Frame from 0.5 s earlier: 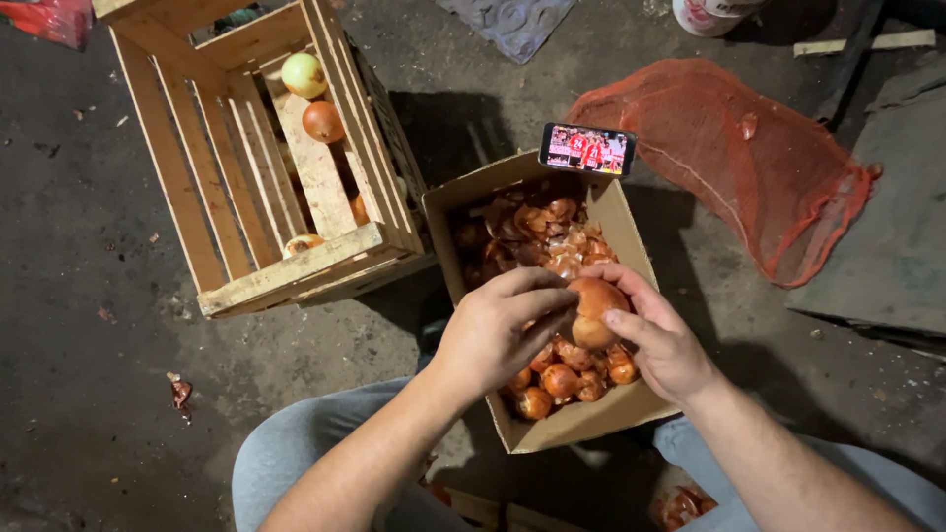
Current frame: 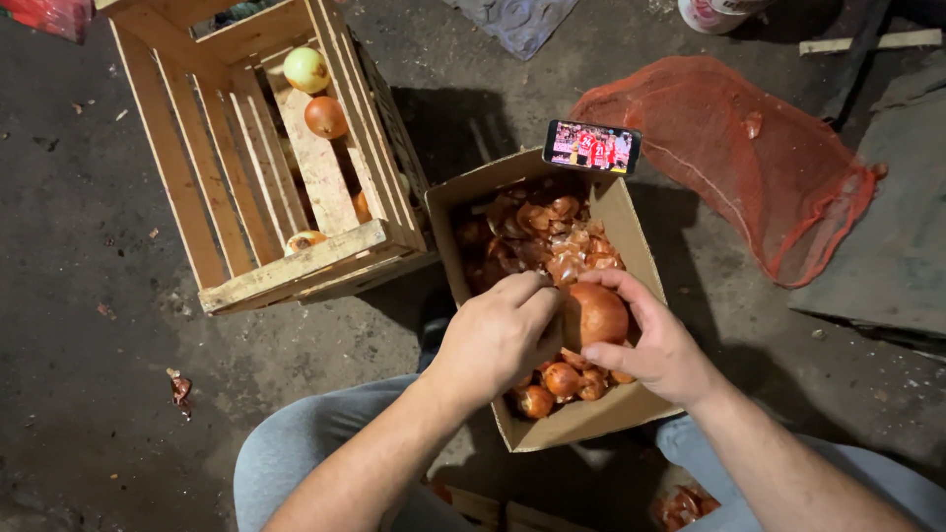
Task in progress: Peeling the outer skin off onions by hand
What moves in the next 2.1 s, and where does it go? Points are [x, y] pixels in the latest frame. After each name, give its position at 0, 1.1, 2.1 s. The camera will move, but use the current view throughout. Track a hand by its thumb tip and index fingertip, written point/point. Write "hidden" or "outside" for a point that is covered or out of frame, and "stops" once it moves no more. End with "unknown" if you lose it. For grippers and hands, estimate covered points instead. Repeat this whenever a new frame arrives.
left hand: [559, 323]/[552, 303] [561, 330]/[545, 324] [560, 310]/[555, 306]
right hand: [579, 366]/[582, 283] [575, 371]/[585, 288] [582, 355]/[603, 282]

